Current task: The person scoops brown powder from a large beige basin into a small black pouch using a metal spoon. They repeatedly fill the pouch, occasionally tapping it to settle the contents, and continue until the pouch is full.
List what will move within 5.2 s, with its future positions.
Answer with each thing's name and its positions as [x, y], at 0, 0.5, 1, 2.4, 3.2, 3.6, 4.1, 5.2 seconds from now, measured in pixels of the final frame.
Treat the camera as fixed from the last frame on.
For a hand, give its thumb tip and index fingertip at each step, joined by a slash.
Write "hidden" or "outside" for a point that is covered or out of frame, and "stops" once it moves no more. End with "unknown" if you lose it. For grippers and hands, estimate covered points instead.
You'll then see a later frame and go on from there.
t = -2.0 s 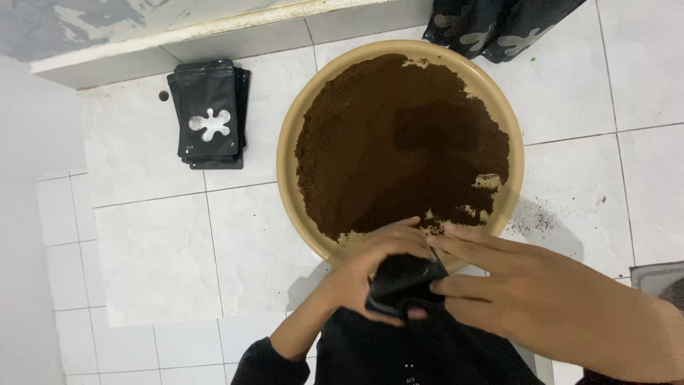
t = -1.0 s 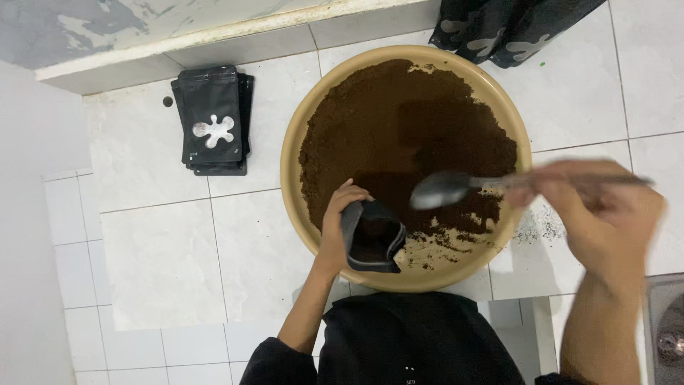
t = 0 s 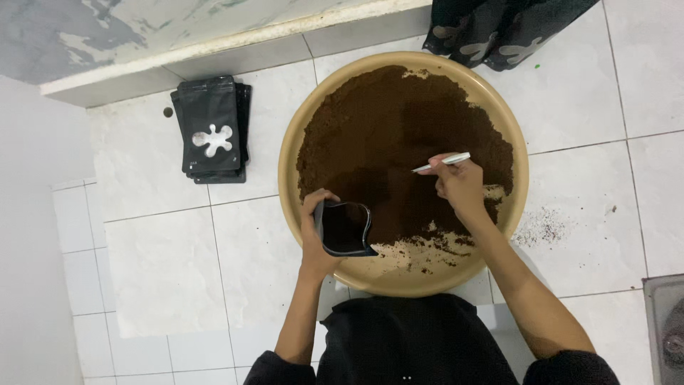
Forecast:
small black pouch: [344, 228] [360, 218] [395, 194] [387, 246] [383, 241] [382, 227] [394, 232] [390, 232]
metal spoon: [432, 166] [469, 150] [515, 133] hidden [411, 298] hidden hidden hidden
left hand: [366, 238]/[328, 198] [371, 222]/[342, 190] [403, 215]/[376, 177] [331, 238]/[383, 207] [338, 222]/[376, 192] [351, 214]/[380, 206] [359, 216]/[386, 209] [358, 215]/[381, 206]
right hand: [433, 161]/[431, 161] [483, 135]/[479, 138] [524, 112]/[524, 123] [451, 269]/[417, 272] [438, 314]/[412, 309] [406, 270]/[393, 272] [430, 271]/[406, 273] [440, 285]/[393, 280]

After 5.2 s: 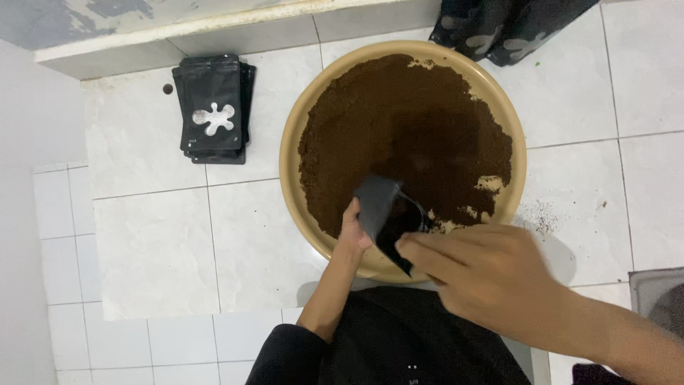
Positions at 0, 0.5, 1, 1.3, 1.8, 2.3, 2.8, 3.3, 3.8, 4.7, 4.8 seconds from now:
small black pouch: [388, 219] [386, 216] [384, 222] [379, 213] [386, 214] [374, 222] [368, 200] [317, 231] [313, 228] [374, 182] [382, 176]
metal spoon: hidden hidden [408, 247] [405, 247] [401, 247] [398, 246] [482, 181] [456, 146] [427, 162] [532, 100] [535, 101]
left hand: [357, 200]/[380, 194] [359, 200]/[384, 194] [342, 199]/[376, 193] [347, 197]/[383, 190] [345, 195]/[383, 194] [340, 185]/[384, 181] [332, 201]/[371, 181] [304, 197]/[327, 181] [298, 200]/[323, 183] [346, 185]/[369, 168] [352, 181]/[373, 165]
right hand: [449, 249]/[403, 243] [408, 239]/[403, 226] [440, 263]/[412, 259] [432, 223]/[399, 225] [431, 239]/[406, 224] [437, 240]/[404, 244] [528, 210]/[505, 190] [456, 143]/[454, 145] [429, 157]/[427, 156] [549, 81]/[551, 84] [551, 78]/[550, 80]

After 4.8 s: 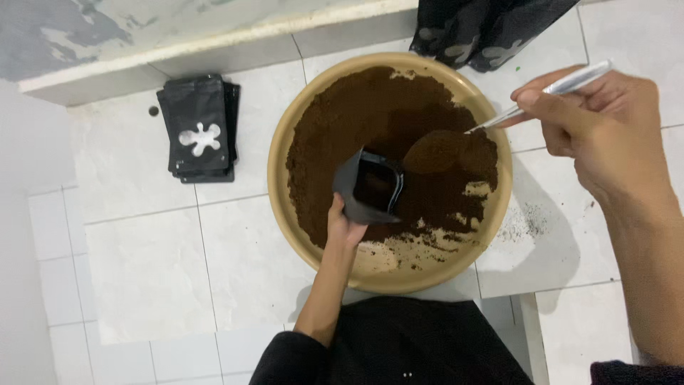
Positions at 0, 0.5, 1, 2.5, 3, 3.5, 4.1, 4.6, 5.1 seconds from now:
small black pouch: [369, 187] [375, 209] [382, 221] [311, 224] [323, 224] [374, 192] [390, 232] [376, 212] [384, 217]
metal spoon: [504, 117] [396, 202] [393, 230] [406, 170] [434, 165] [517, 117] [469, 160] [424, 201] [409, 212]
left hand: [339, 194]/[360, 176] [345, 203]/[378, 193] [351, 206]/[376, 203] [281, 202]/[314, 166] [287, 197]/[321, 174] [337, 188]/[361, 172] [366, 193]/[399, 191] [375, 226]/[367, 170] [382, 227]/[382, 183]
right hand: [518, 94]/[517, 96] [421, 214]/[402, 215] [404, 247]/[397, 244] [404, 167]/[402, 166] [448, 154]/[445, 154] [530, 95]/[529, 98] [423, 214]/[403, 204] [415, 205]/[401, 190] [413, 216]/[405, 221]

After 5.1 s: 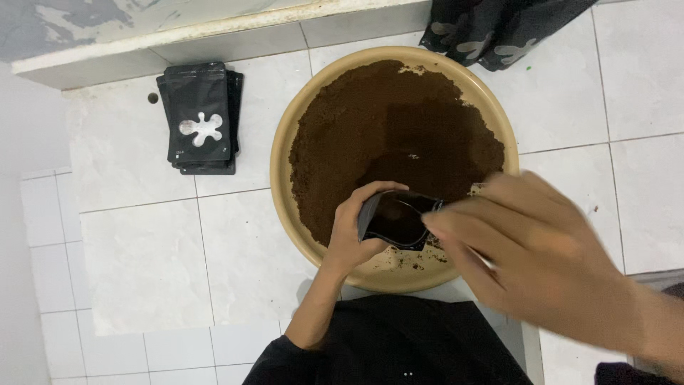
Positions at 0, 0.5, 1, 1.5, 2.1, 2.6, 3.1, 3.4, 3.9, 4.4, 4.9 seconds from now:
small black pouch: [397, 218] [392, 212] [388, 212] [388, 203] [388, 221] [393, 230] [397, 235] [385, 227] [375, 235] [371, 237] [368, 240]
metal spoon: [430, 218] [431, 229] hidden hidden hidden hidden [433, 260] [426, 257] [416, 252] [407, 240] [397, 228]
left hand: [393, 229]/[396, 184] [390, 233]/[386, 181] [390, 229]/[381, 185] [394, 221]/[387, 177] [359, 213]/[405, 198] [354, 216]/[407, 202] [343, 228]/[398, 207] [356, 230]/[405, 215] [324, 226]/[384, 197] [328, 237]/[381, 198] [322, 248]/[368, 197]
right hand: [434, 222]/[425, 227] [430, 233]/[422, 225] [437, 227]/[413, 227] [412, 217]/[401, 227] [433, 209]/[404, 230] [446, 243]/[420, 246] [487, 305]/[447, 274] [400, 243]/[408, 255] [432, 273]/[417, 263] [416, 278]/[397, 259] [414, 277]/[408, 270]

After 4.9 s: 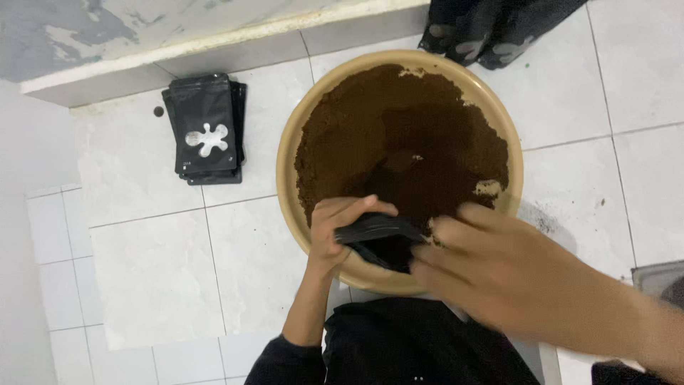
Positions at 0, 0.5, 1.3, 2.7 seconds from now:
small black pouch: [382, 240] [409, 231] [426, 190] [390, 202]
metal spoon: [412, 225] [402, 214] [512, 230] hidden
left hand: [337, 250]/[380, 197] [346, 205]/[392, 158] [332, 164]/[387, 153] [330, 175]/[362, 182]
right hand: [430, 274]/[424, 267] [429, 225]/[405, 220] [519, 238]/[492, 219] [440, 232]/[417, 245]

